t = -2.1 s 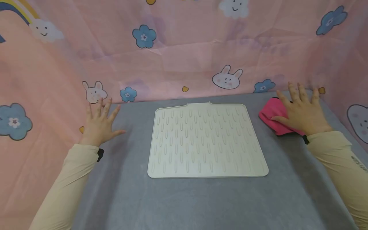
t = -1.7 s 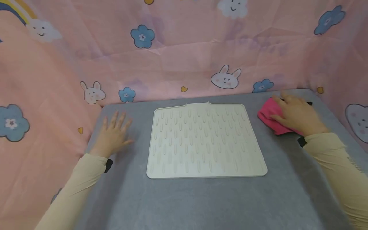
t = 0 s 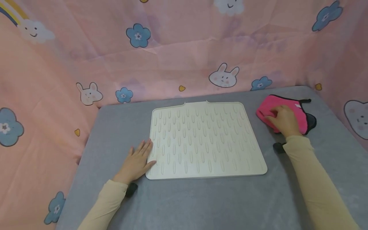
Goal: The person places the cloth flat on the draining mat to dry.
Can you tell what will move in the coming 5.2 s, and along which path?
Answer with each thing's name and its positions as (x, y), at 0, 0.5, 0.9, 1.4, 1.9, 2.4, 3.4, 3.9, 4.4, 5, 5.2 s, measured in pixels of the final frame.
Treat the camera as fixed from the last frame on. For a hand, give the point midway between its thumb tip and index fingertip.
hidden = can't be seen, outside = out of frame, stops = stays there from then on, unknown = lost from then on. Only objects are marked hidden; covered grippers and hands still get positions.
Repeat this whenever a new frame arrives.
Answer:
pink cloth with black trim: (285, 113) (285, 113) (276, 117) (253, 119) (232, 121) (223, 125) (214, 129) (201, 140) stops
right hand: (273, 114) (278, 111) (280, 106) (265, 103) (244, 105) (234, 110) (226, 114) (208, 128) (210, 129) (224, 124) (224, 126)

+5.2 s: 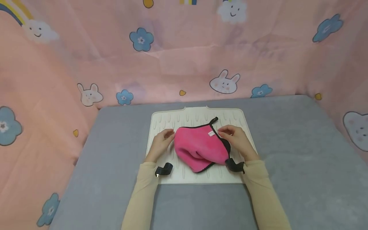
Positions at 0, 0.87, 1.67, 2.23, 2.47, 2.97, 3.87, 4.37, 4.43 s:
pink cloth with black trim: (201, 147) (199, 147) (199, 144) (198, 144) (198, 144) (203, 145) (200, 140) stops
left hand: (179, 132) (184, 136) (180, 134) (178, 135) (179, 138) (178, 149) (172, 140) (171, 140) (170, 138)
right hand: (224, 132) (220, 137) (223, 133) (226, 131) (227, 130) (234, 128) (236, 128) (240, 126) (239, 126)

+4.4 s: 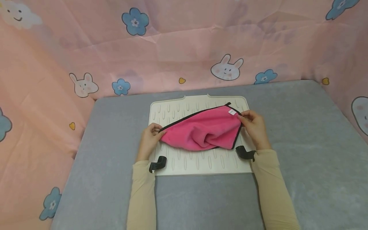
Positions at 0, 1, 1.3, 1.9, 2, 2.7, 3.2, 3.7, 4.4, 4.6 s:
left hand: (170, 130) (175, 141) (172, 132) (180, 140) (180, 140) (169, 127) (177, 135) (169, 129) (177, 134) (176, 133)
right hand: (242, 116) (239, 123) (242, 125) (246, 119) (245, 121) (245, 118) (242, 128) (247, 121) (240, 132) (239, 132)

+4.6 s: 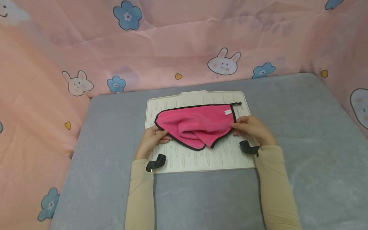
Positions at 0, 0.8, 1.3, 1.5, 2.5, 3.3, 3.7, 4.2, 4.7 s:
left hand: (173, 131) (172, 129) (165, 128) (165, 128) (170, 130) (165, 130) (167, 130) (165, 128) (164, 129)
right hand: (236, 127) (235, 125) (241, 117) (241, 116) (237, 124) (240, 119) (237, 122) (241, 115) (244, 113)

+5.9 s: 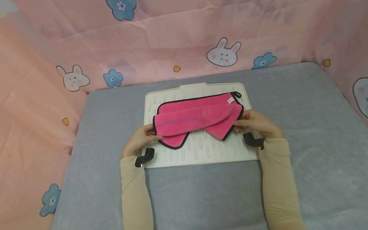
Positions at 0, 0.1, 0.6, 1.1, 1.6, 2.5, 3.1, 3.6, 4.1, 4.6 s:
left hand: (167, 132) (167, 131) (164, 128) (161, 127) (164, 132) (162, 131) (161, 130) (160, 132) (162, 127) (165, 122)
right hand: (237, 124) (237, 123) (241, 114) (244, 112) (241, 117) (242, 120) (245, 119) (247, 123) (243, 121) (242, 117)

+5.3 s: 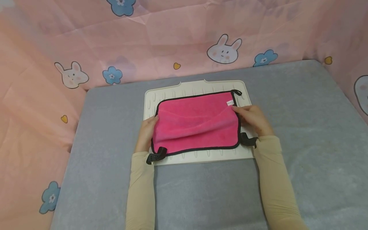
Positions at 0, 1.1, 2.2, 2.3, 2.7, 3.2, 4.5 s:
left hand: (165, 116) (166, 116) (165, 111) (165, 110) (167, 113) (167, 114) (163, 105)
right hand: (238, 112) (239, 108) (240, 108) (240, 108) (236, 105) (235, 103) (237, 98)

